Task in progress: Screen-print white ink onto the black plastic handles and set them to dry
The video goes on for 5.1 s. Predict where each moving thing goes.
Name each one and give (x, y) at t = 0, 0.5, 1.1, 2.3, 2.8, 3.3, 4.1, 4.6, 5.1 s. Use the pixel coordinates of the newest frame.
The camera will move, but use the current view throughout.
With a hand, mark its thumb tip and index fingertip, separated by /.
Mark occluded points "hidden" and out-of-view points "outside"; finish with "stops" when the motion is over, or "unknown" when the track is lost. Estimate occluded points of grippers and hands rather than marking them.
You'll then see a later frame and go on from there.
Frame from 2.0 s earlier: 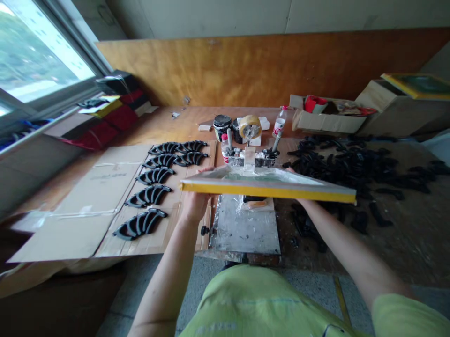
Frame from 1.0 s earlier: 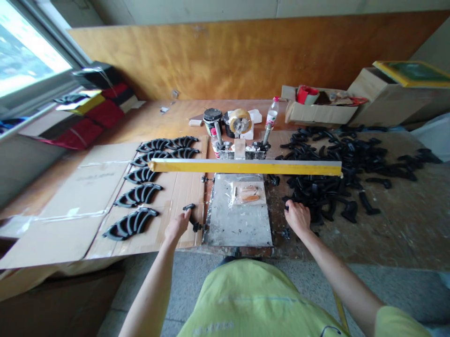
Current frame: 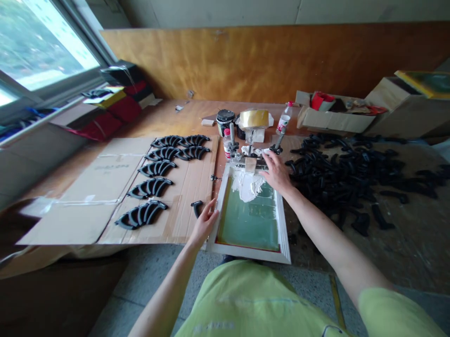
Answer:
yellow-edged printing screen frame: (250, 212) (249, 210) (251, 210) (262, 166) (262, 166) (253, 207) (249, 211) (250, 211) (265, 172)
small wooden squeegee: (250, 165) (252, 193) (251, 161) (255, 152) (255, 152) (255, 152) (251, 194) (249, 172) (251, 152)
black plastic handle: hidden hidden hidden (311, 204) (266, 194) hidden hidden hidden (254, 194)
left hand: (219, 210)/(216, 202) (219, 212)/(218, 205) (214, 203)/(216, 198) unknown
right hand: (265, 171)/(264, 159) (258, 196)/(254, 199) (258, 165)/(254, 152) (314, 207)/(308, 207) (269, 198)/(266, 194) (280, 186)/(276, 182) (257, 196)/(254, 199) (252, 177)/(246, 165) (263, 195)/(261, 189)

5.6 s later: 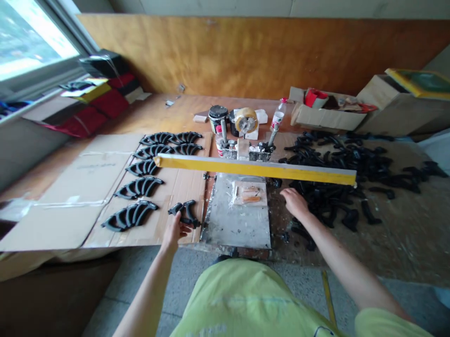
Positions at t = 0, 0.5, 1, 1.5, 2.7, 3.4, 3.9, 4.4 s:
yellow-edged printing screen frame: (253, 168) (253, 168) (245, 197) (240, 209) (256, 165) (250, 169) (250, 169) (245, 208)
small wooden squeegee: (243, 149) (243, 149) (243, 149) (239, 175) (243, 150) stops
black plastic handle: hidden (251, 192) hidden hidden (248, 193) (164, 232) (167, 224) (167, 224)
black plastic handle: hidden hidden hidden hidden hidden (319, 193) (251, 194) hidden
left hand: (184, 213)/(192, 224) (182, 207)/(182, 221) (191, 180)/(205, 179) (212, 207)/(212, 200) (187, 158)/(204, 157) (170, 228)/(174, 237) (188, 176)/(194, 179) (201, 197)/(209, 194)
right hand: (286, 201)/(276, 199) (256, 196)/(252, 193) unknown

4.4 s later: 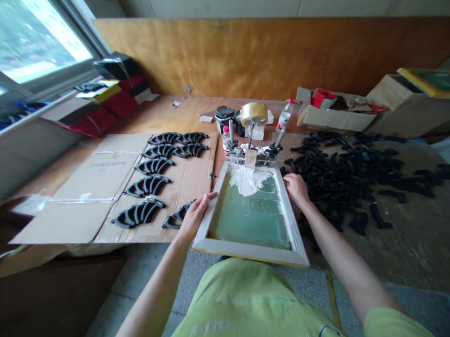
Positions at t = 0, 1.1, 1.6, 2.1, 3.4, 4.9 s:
yellow-edged printing screen frame: (251, 208) (250, 209) (274, 166) (295, 159) (295, 159) (250, 184)
small wooden squeegee: (250, 158) (251, 191) (252, 148) stops
black plastic handle: (198, 209) (198, 209) (198, 209) (198, 209) (192, 203) (197, 162)
black plastic handle: (191, 212) (191, 212) (191, 212) (191, 212) (181, 208) (190, 163)
black plastic handle: (185, 215) (185, 215) (185, 215) (185, 215) (175, 214) (184, 164)
black plastic handle: (172, 223) (172, 223) (172, 223) (172, 223) (168, 220) (178, 165)
black plastic handle: hidden hidden (251, 194) (210, 211) (156, 227) (172, 168)
left hand: (209, 196)/(216, 193) (219, 208)/(217, 200) (199, 159)/(212, 158) (216, 208)/(225, 214) (170, 227)/(177, 235) (186, 187)/(184, 186)
right hand: (282, 180)/(278, 180) (252, 192)/(246, 189) (283, 170)/(282, 169) (226, 212)/(226, 210) (191, 210)/(193, 212) (309, 226)/(323, 216)

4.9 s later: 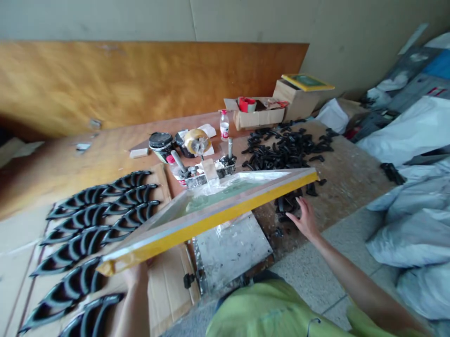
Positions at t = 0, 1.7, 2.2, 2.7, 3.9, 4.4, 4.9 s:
yellow-edged printing screen frame: (221, 201) (232, 210) (233, 231) (233, 233) (233, 204) stops
small wooden squeegee: (210, 170) (210, 170) (216, 190) (224, 209) (213, 176) stops
black plastic handle: hidden hidden hidden hidden (227, 214) (216, 229) (176, 259)
left hand: (146, 250)/(142, 249) (160, 237)/(178, 222) (201, 248)/(195, 239) (200, 249)/(196, 241) (226, 232)/(231, 231) (226, 225)/(231, 226) (180, 256)/(179, 269)

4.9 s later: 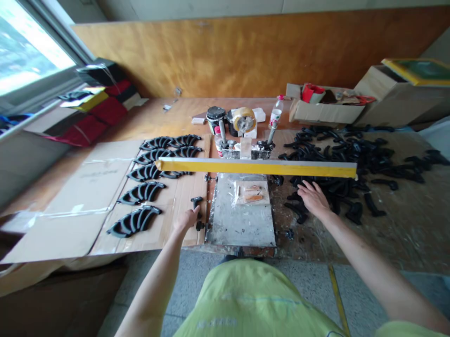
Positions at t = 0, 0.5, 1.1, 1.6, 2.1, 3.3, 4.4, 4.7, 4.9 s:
yellow-edged printing screen frame: (255, 168) (255, 168) (255, 168) (254, 166) (248, 203) (245, 209) (265, 168) stops
small wooden squeegee: (245, 148) (245, 148) (245, 148) (245, 148) (245, 148) (238, 181) (241, 150) stops
black plastic handle: hidden hidden (301, 196) (247, 193) hidden hidden (180, 207) (186, 209) (189, 210)
black plastic handle: hidden hidden hidden hidden hidden hidden hidden (288, 202) (251, 190)
left hand: (200, 207)/(197, 215) (188, 207)/(188, 215) (194, 200)/(193, 207) (186, 156)/(195, 159) (202, 186)/(210, 188) (215, 204)/(214, 198) (188, 204)/(194, 215) (194, 208)/(193, 217) (190, 184)/(194, 189)
right hand: (305, 198)/(295, 195) (306, 196)/(294, 193) (305, 199)/(297, 197) (254, 196)/(246, 192) (278, 172)/(275, 165) (245, 185)/(240, 180) (284, 201)/(285, 202) (285, 201)/(284, 202) (263, 195)/(257, 190)

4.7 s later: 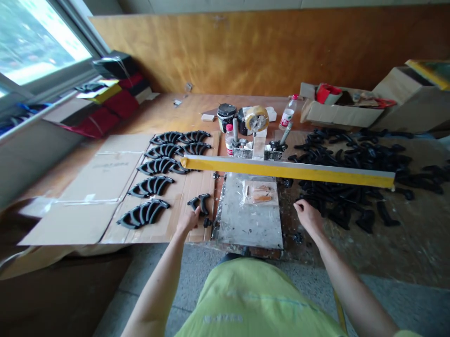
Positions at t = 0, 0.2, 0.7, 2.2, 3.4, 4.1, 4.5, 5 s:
yellow-edged printing screen frame: (280, 170) (280, 170) (264, 195) (260, 204) (259, 170) (258, 206) (254, 208) (255, 208)
small wooden squeegee: (259, 147) (259, 147) (259, 147) (259, 147) (259, 147) (259, 147) (257, 170) (255, 188)
black plastic handle: (298, 205) (261, 191) hidden hidden hidden (188, 210) stops
left hand: (203, 205)/(201, 214) (201, 181)/(204, 186) (208, 176)/(222, 178) (209, 184)/(221, 186) unknown
right hand: (294, 204)/(293, 205) (273, 196)/(267, 190) (290, 178)/(284, 174) (274, 152)/(273, 141) (297, 204)/(297, 200) unknown

